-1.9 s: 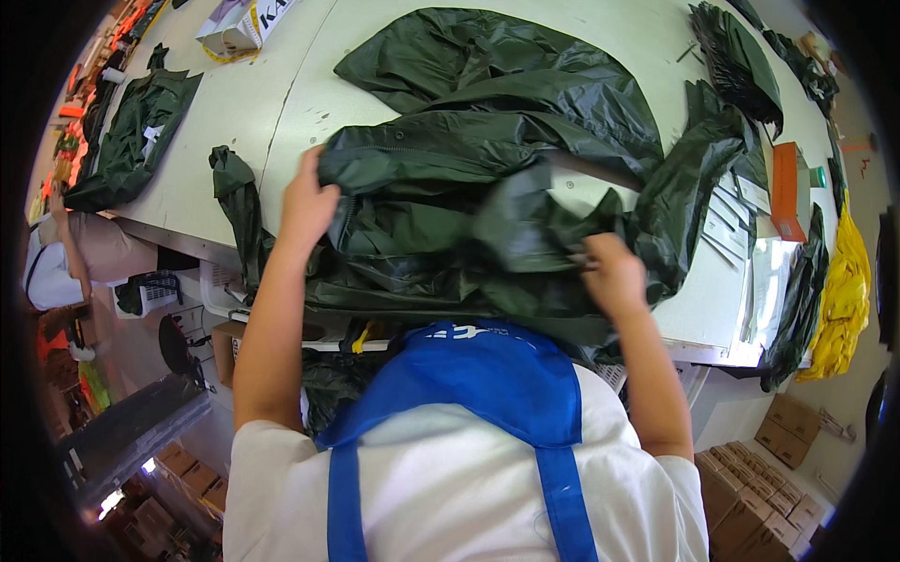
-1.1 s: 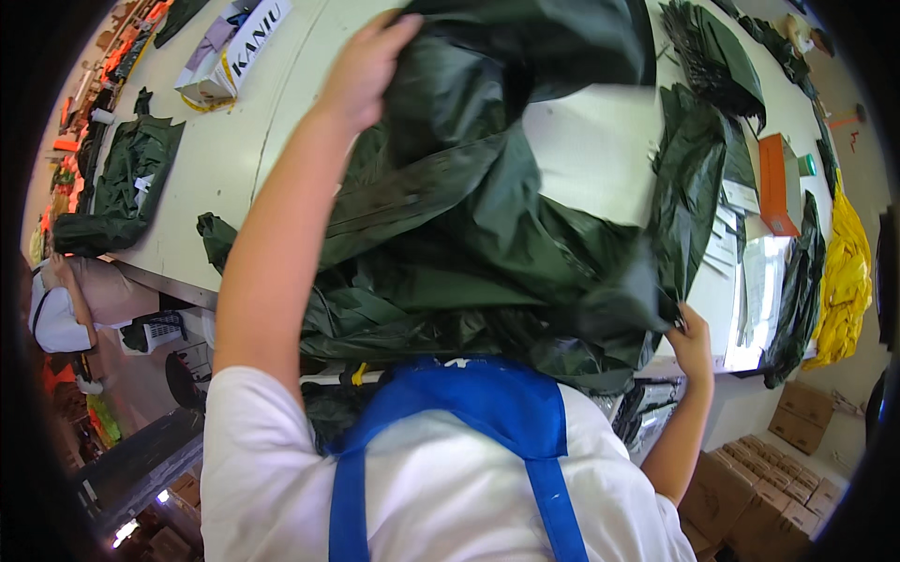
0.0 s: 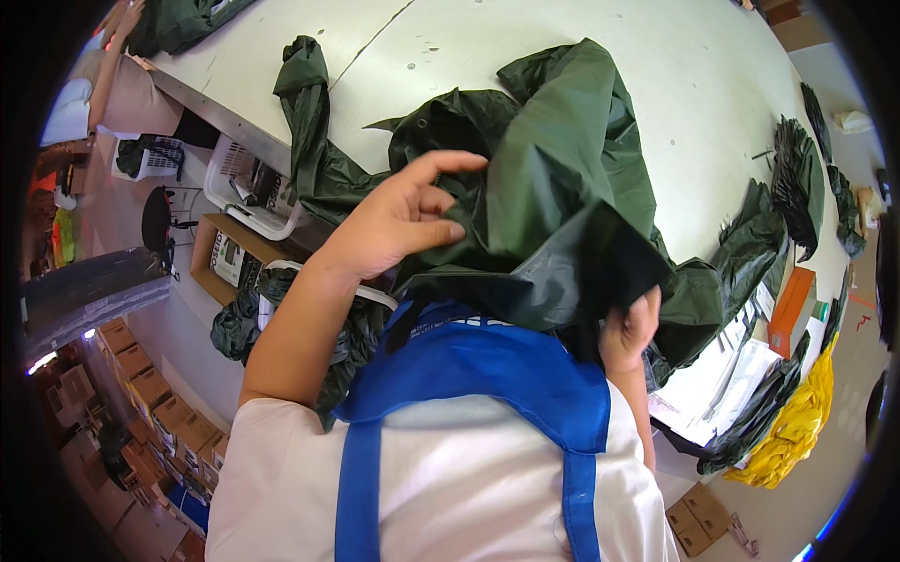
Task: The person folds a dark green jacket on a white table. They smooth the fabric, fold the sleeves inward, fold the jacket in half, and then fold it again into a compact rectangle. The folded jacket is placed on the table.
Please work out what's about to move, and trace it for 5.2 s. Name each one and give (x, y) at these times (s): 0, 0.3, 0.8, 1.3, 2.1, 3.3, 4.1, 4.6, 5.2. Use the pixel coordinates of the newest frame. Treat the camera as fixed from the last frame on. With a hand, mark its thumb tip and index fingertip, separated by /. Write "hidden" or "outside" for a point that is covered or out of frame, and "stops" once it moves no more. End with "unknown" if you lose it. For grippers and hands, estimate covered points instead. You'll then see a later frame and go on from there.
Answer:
dark green jacket: (541, 204) (524, 216) (489, 195) (511, 184) (582, 195) (556, 188) (530, 186) (536, 182) (547, 184)
small thread snips: hidden hidden hidden hidden hidden (582, 364) (624, 314) (661, 345) (659, 327)
left hand: (457, 235)/(477, 169) (420, 232)/(440, 169) (230, 68)/(255, 31) (544, 249)/(594, 226) (576, 178)/(578, 107) (614, 279)/(618, 257) (612, 241)/(616, 209) (616, 249)/(622, 231) (620, 282)/(626, 253)
right hand: (618, 296)/(622, 271) (596, 349)/(592, 333) (591, 316)/(592, 284) (653, 270)/(674, 269) (682, 333)/(688, 321) (580, 362)/(595, 320) (594, 318)/(598, 310) (630, 313)/(646, 317) (628, 314)/(656, 296)

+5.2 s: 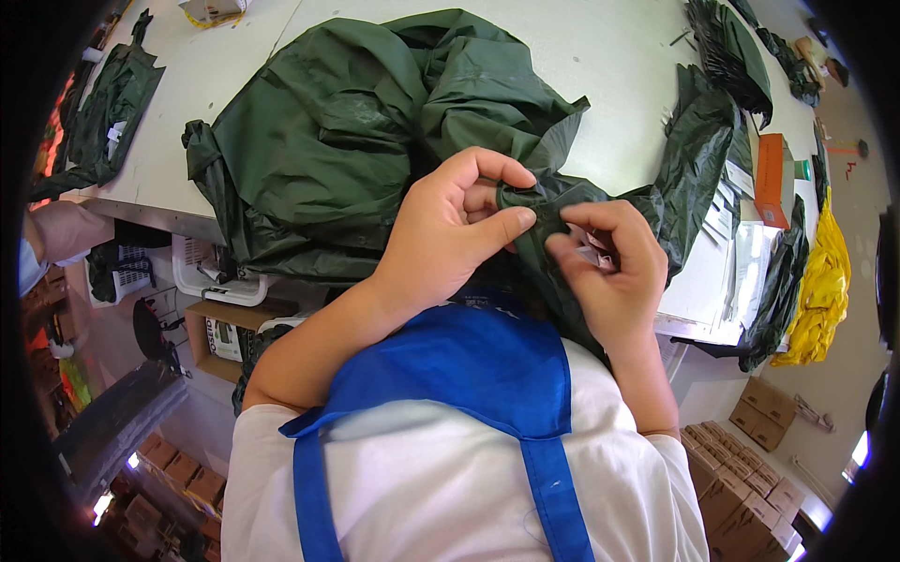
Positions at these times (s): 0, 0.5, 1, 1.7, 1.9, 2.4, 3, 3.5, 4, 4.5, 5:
dark green jacket: (408, 155) (414, 154) (414, 152) (416, 150) (412, 151) (382, 171) (405, 178) (340, 156) (331, 135) (381, 134) (375, 107)
small thread snips: (596, 249) (600, 248) (614, 231) (611, 240) (588, 264) (590, 190) (496, 211) (433, 227) (437, 190) (467, 173) (504, 144)
left hand: (528, 218)/(523, 185) (528, 227)/(528, 194) (526, 226)/(524, 190) (528, 223)/(525, 191) (529, 222)/(528, 200) (504, 218)/(486, 180) (344, 227)/(349, 229) (297, 172)/(306, 154) (360, 140)/(370, 126) (378, 151)/(379, 132) (402, 155)/(399, 152)
right hand: (556, 248)/(576, 216) (573, 245)/(571, 221) (598, 243)/(620, 212) (588, 247)/(608, 217) (554, 266)/(561, 244) (551, 224)/(550, 199) (711, 95)/(698, 82) (445, 226)/(422, 216) (422, 203)/(414, 195) (438, 202)/(431, 193) (470, 168)/(469, 165)

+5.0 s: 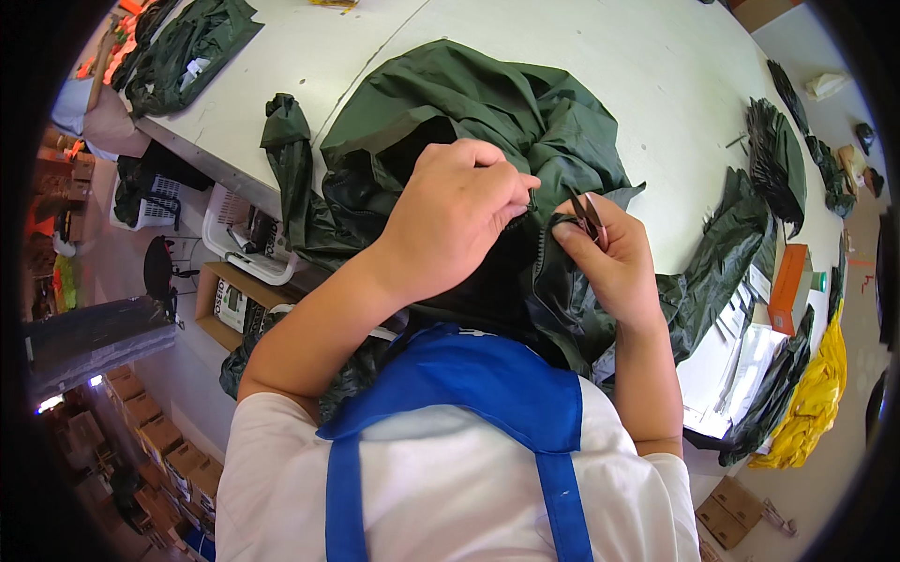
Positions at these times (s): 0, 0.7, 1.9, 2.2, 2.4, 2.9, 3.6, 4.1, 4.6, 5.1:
dark green jacket: (499, 155) (499, 151) (550, 139) (540, 129) (577, 176) (514, 175) (519, 185) (511, 193) (522, 206) (517, 189)
small thread snips: (589, 219) (622, 200) hidden hidden hidden (544, 193) hidden hidden (399, 142) hidden
left hand: (511, 204)/(515, 202) (549, 254)/(548, 238) outside outside (334, 30)/(342, 40) (357, 101)/(366, 117) (273, 103)/(294, 104) (314, 113)/(330, 123) (359, 123)/(364, 121) (271, 21)/(284, 14)
right hand: (558, 231)/(557, 228) (594, 204)/(595, 209) (600, 206)/(599, 189) (660, 244)/(660, 229) (702, 355)/(707, 344) (543, 206)/(544, 186) (656, 201)/(650, 212) (696, 289)/(691, 296) (377, 167)/(397, 192) (574, 240)/(577, 244)

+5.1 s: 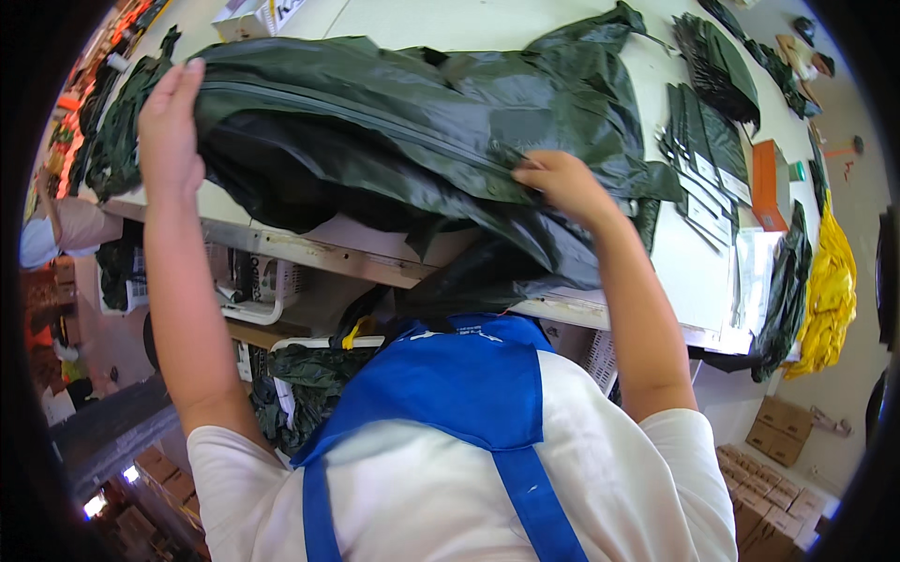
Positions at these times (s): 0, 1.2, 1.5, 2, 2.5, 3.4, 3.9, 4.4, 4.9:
dark green jacket: (443, 140) (475, 179) (414, 139) (377, 135) (409, 140) (478, 203) stops
small thread snips: hidden (616, 286) (626, 283) (645, 278) (669, 270) (693, 267) (669, 255) (595, 274) (610, 282)
left hand: (199, 60)/(210, 53) (537, 250)/(556, 222) (554, 262)/(552, 256) (567, 241)/(562, 244) (601, 272)/(614, 249) (567, 274)/(569, 268) (583, 240)/(582, 234) (579, 239)/(578, 237) (561, 285)/(569, 281)
right hand: (522, 180)/(528, 184) (593, 289)/(600, 280) (574, 283)/(574, 290) (604, 271)/(612, 271) (670, 248)/(674, 258) (678, 265)/(675, 271) (666, 265)/(660, 256) (590, 283)/(602, 272) (598, 284)/(594, 293)

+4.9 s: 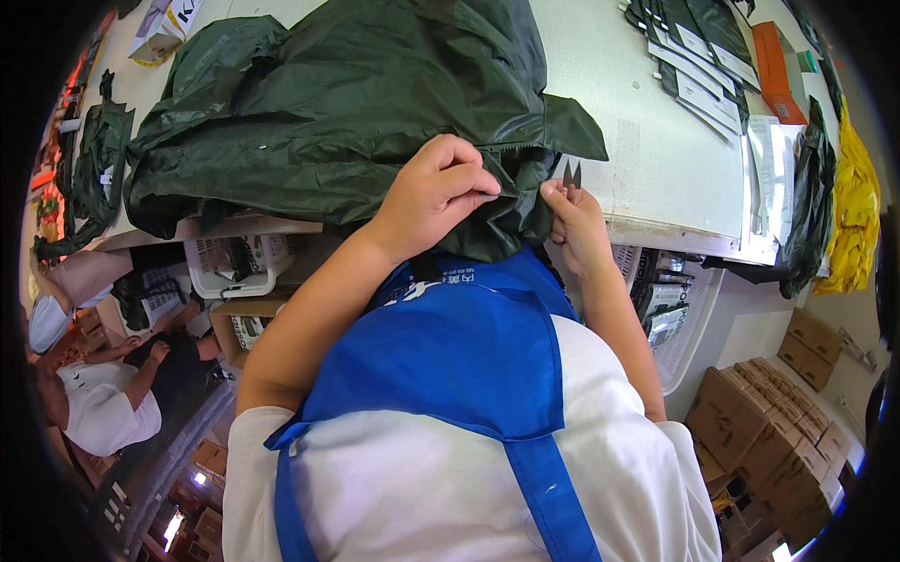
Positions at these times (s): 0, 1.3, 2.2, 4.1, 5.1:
dark green jacket: (366, 126) (373, 134) (358, 135) (335, 115) (311, 141)
small thread snips: (571, 181) (620, 167) (536, 132) hidden (325, 262)
left hand: (485, 196)/(490, 191) (436, 182)/(436, 166) (405, 166)/(392, 160) (327, 239)/(323, 228) (301, 170)/(299, 175)
right hand: (554, 185)/(552, 197) (596, 166)/(601, 157) (526, 149)/(538, 139) (525, 117)/(530, 108) (338, 259)/(313, 253)

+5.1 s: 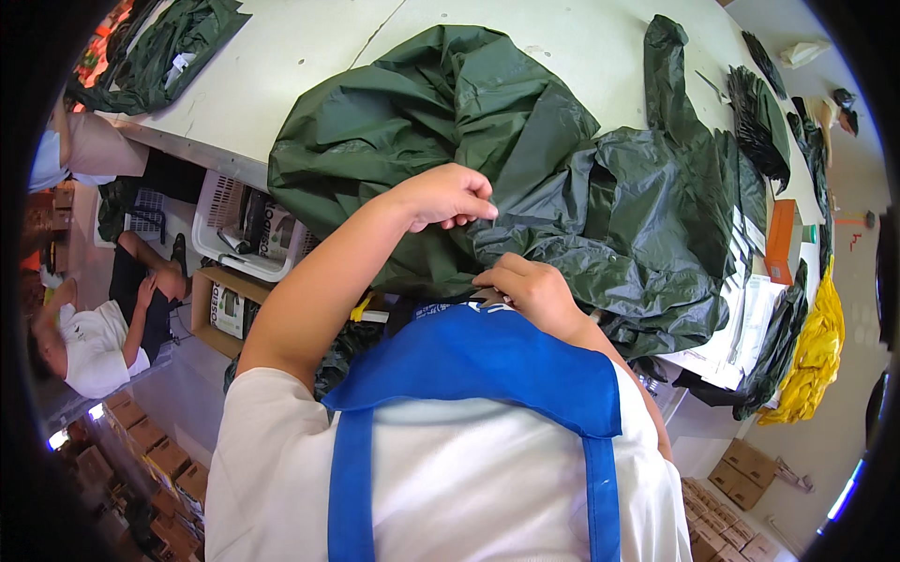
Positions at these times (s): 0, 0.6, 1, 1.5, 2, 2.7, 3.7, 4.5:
dark green jacket: (527, 190) (507, 181) (505, 184) (479, 170) (479, 159) (452, 140) (545, 161) (504, 201)
small thread snips: (489, 295) (499, 277) (532, 243) (542, 250) hidden hidden hidden hidden
left hand: (498, 205)/(484, 206) (462, 207)/(454, 205) (478, 215)/(460, 215) (483, 220)/(478, 216) (298, 180)/(290, 177) (265, 211)/(277, 187) (438, 59)/(443, 36) (313, 203)/(282, 165)
right hand: (501, 297)/(485, 283) (501, 265)/(487, 248) (499, 242)/(508, 230) (523, 252)/(526, 245) (593, 167)/(585, 175) (655, 154)/(648, 143) (690, 266)/(686, 247) (710, 273)/(711, 266)

